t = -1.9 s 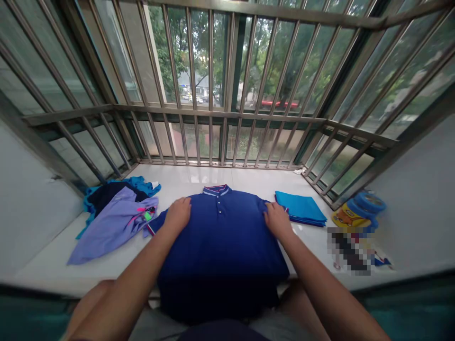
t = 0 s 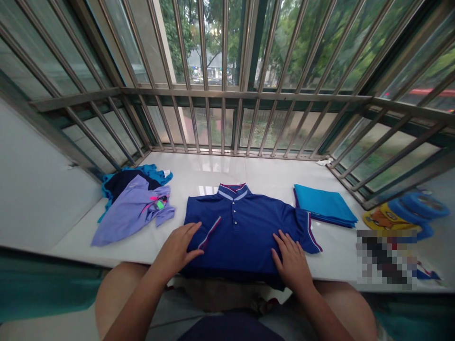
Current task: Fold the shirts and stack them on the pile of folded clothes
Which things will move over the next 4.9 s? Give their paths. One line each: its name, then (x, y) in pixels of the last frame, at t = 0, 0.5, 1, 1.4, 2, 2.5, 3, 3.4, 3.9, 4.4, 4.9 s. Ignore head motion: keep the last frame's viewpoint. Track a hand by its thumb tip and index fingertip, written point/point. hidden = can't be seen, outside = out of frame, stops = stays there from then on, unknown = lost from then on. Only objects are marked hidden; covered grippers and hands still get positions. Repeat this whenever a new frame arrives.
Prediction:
left hand: (198, 247)/(199, 225) (175, 247)/(184, 238) (184, 225)/(188, 218) (201, 213)/(197, 202) (201, 213)/(198, 202) (233, 200)/(234, 199) (276, 203)/(278, 199) (276, 206)/(282, 207) (210, 199)/(216, 193) (191, 205)/(193, 203) (178, 220)/(180, 220)
right hand: (275, 250)/(273, 235) (261, 243)/(259, 234) (281, 237)/(282, 230) (306, 232)/(310, 237) (270, 259)/(263, 245) (299, 255)/(294, 246) (302, 254)/(295, 249) (281, 258)/(278, 244) (275, 235)/(272, 235) (278, 206)/(272, 203) (290, 222)/(283, 219)

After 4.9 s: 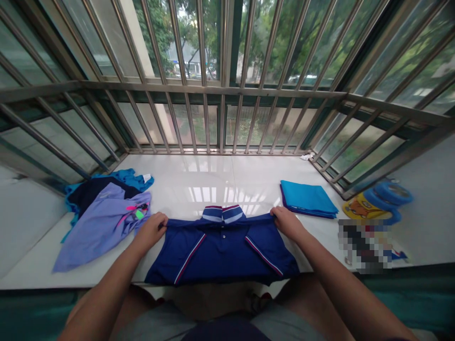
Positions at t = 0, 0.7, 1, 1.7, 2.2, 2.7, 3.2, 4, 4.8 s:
navy blue polo shirt: (223, 252) (223, 242) (223, 232) (221, 246) (221, 246) (222, 246) (221, 244) (221, 233) (222, 248)
left hand: (162, 228)/(164, 228) (201, 203)/(198, 202) (202, 181)/(203, 181) (181, 214)/(192, 205) (180, 214)/(184, 206) (179, 205)/(177, 201) (180, 197)/(178, 197) (183, 184)/(184, 184) (182, 229)/(184, 219)
right hand: (278, 218)/(271, 216) (237, 197)/(239, 193) (241, 178)/(239, 176) (256, 202)/(241, 197) (281, 215)/(271, 212) (266, 205)/(267, 198) (269, 200)/(268, 200) (261, 184)/(259, 183) (262, 229)/(260, 216)

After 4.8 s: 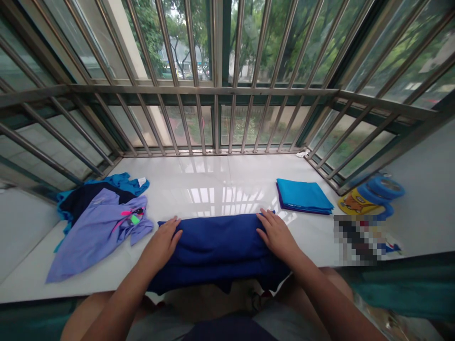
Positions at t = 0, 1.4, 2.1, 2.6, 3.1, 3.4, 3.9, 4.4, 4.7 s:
navy blue polo shirt: (220, 250) (218, 240) (219, 246) (221, 255) (219, 224) (219, 223) (220, 223) (224, 227) (226, 229)
left hand: (179, 233)/(181, 222) (154, 259)/(153, 241) (146, 282)/(140, 284) unknown
right hand: (259, 229)/(257, 216) (274, 244)/(273, 227) (296, 262)/(297, 264) (302, 246)/(294, 230) (270, 209)/(274, 208) (267, 207)/(268, 195) (264, 203)/(256, 199) (288, 238)/(277, 224) (289, 233)/(297, 233)

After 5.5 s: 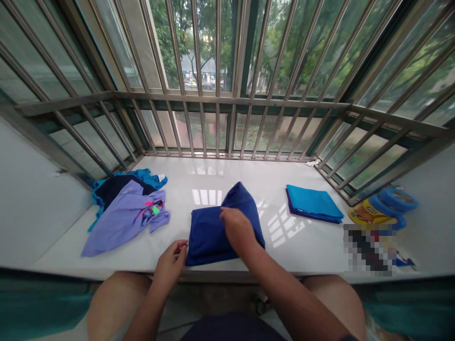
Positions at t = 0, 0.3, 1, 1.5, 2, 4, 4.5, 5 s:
navy blue polo shirt: (225, 227) (218, 232) (220, 237) (233, 243) (288, 252) (324, 198) stops
lavender printed T-shirt: (127, 217) (127, 217) (127, 217) (127, 217) (127, 217) (127, 217) (125, 214) (220, 255)
left hand: (186, 246)/(188, 243) (183, 239)/(190, 243) (179, 256)/(180, 245) (184, 271)/(199, 264) (240, 263)/(248, 258) (210, 248)/(210, 234) (166, 222)/(164, 215) (254, 302)/(254, 300)
right hand: (226, 220)/(221, 219) (186, 257)/(182, 250) (184, 274)/(183, 259) (230, 277)/(214, 270) (246, 275)/(240, 261) (299, 195)/(303, 193) (270, 246)/(270, 232) (250, 270)/(241, 253)

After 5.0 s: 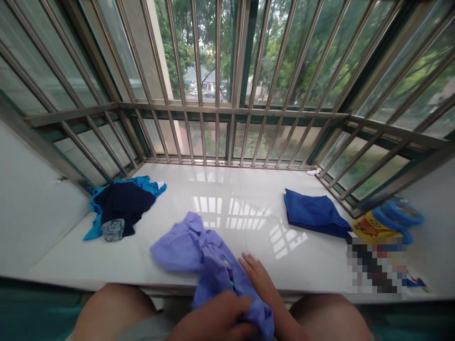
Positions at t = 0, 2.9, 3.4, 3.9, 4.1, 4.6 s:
lavender printed T-shirt: (213, 270) (218, 287) (219, 248) stops
right hand: (247, 285)/(237, 266) (326, 284)/(311, 267) (284, 196)/(285, 186) (267, 241)/(267, 228) (286, 239)/(286, 231) (259, 242)/(259, 228)

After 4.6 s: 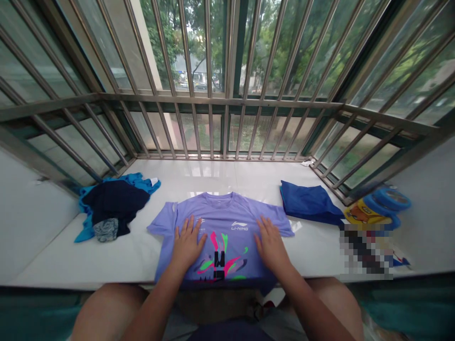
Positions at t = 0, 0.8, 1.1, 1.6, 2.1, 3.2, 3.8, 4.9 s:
right hand: (257, 234)/(256, 221) (227, 234)/(229, 219) (224, 225)/(225, 212) (224, 225)/(225, 211) (225, 224)/(225, 211) (213, 223)/(214, 223) (184, 237)/(188, 229) (191, 194)/(194, 193)

